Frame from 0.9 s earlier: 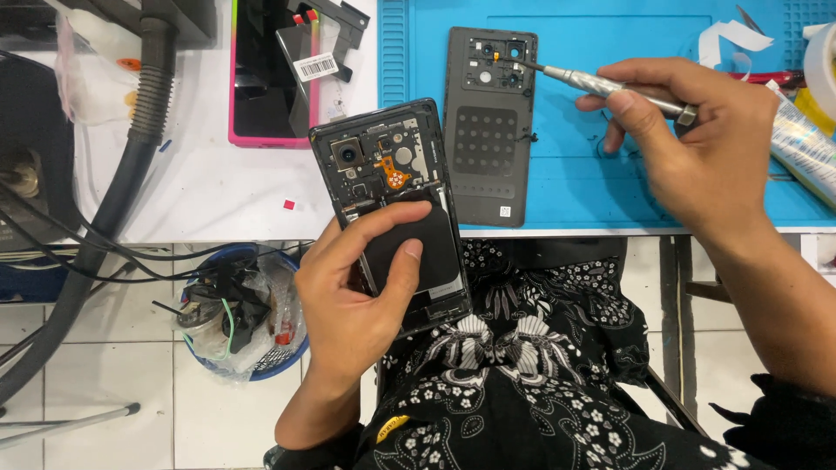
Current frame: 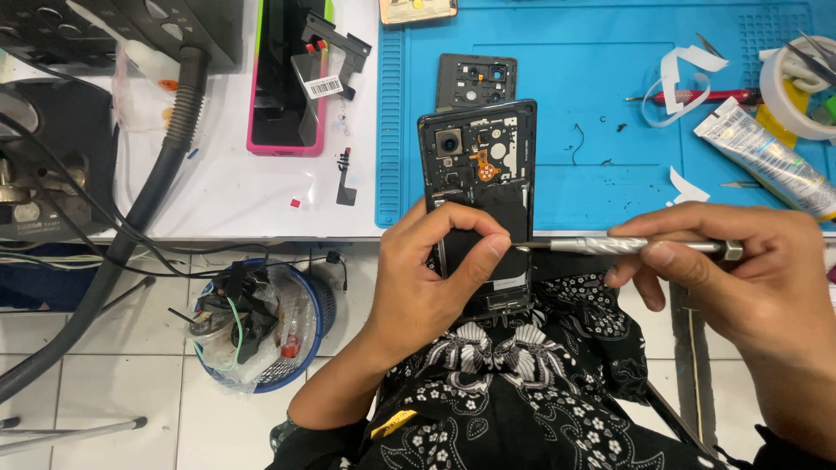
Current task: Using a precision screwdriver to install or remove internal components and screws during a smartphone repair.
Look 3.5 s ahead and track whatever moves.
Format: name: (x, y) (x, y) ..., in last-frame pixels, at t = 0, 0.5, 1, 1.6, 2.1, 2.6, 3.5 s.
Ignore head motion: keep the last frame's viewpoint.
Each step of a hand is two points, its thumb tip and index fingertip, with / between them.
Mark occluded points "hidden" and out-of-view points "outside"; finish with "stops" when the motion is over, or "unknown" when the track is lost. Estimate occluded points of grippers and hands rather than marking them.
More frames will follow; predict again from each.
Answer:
opened black smartphone: (481, 209) (500, 221) (525, 232) (548, 239) (589, 247) (585, 246) (411, 225)
silver precision screwdriver: (624, 245) (657, 259) (704, 270) (670, 280) (745, 292) (730, 294) (582, 134)
left hand: (501, 238)/(498, 241) (523, 246)/(519, 247) (532, 258)/(552, 228) (535, 274)/(577, 243) (554, 294)/(602, 264) (553, 299)/(597, 267) (422, 242)/(436, 217)
right hand: (640, 246)/(618, 236) (677, 261)/(648, 242) (725, 286)/(701, 261) (697, 319)/(678, 265) (746, 322)/(770, 276) (716, 332)/(742, 279) (607, 148)/(599, 132)

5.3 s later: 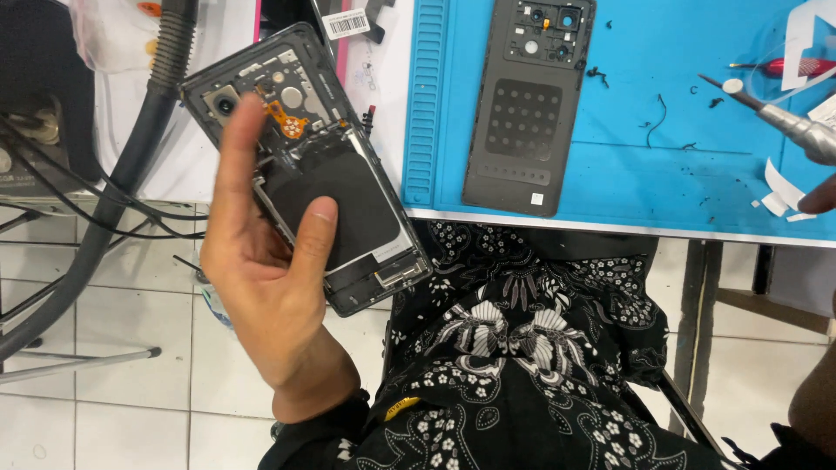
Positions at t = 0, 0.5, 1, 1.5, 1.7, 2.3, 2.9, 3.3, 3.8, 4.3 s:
opened black smartphone: (310, 176) (297, 176) (340, 176) (330, 195) (314, 193) (317, 195) (372, 199) (428, 202) (492, 215) (515, 226)
silver precision screwdriver: (790, 124) (812, 123) (738, 120) (742, 90) stops
dark gray phone back cover: (526, 104) (526, 104) (526, 104) (526, 104) (519, 89) (521, 73) (639, 78) (531, 119) (531, 141) (554, 150)
left hand: (334, 196)/(246, 114) (330, 197)/(219, 120) (369, 208)/(303, 136) (353, 210)/(303, 152) (339, 211)/(284, 147) (338, 209)/(291, 150) (387, 216)/(353, 150) (441, 224)/(405, 136) (491, 230)/(483, 143) (521, 236)/(514, 153)
right hand: (787, 185)/(770, 170) (813, 138)/(833, 115) (758, 134)/(767, 125) (469, 159)/(589, 69) (495, 128)/(593, 29) (514, 119)/outside (698, 76)/outside (564, 120)/(568, 85) (585, 139)/(579, 123) (629, 109)/(597, 113)

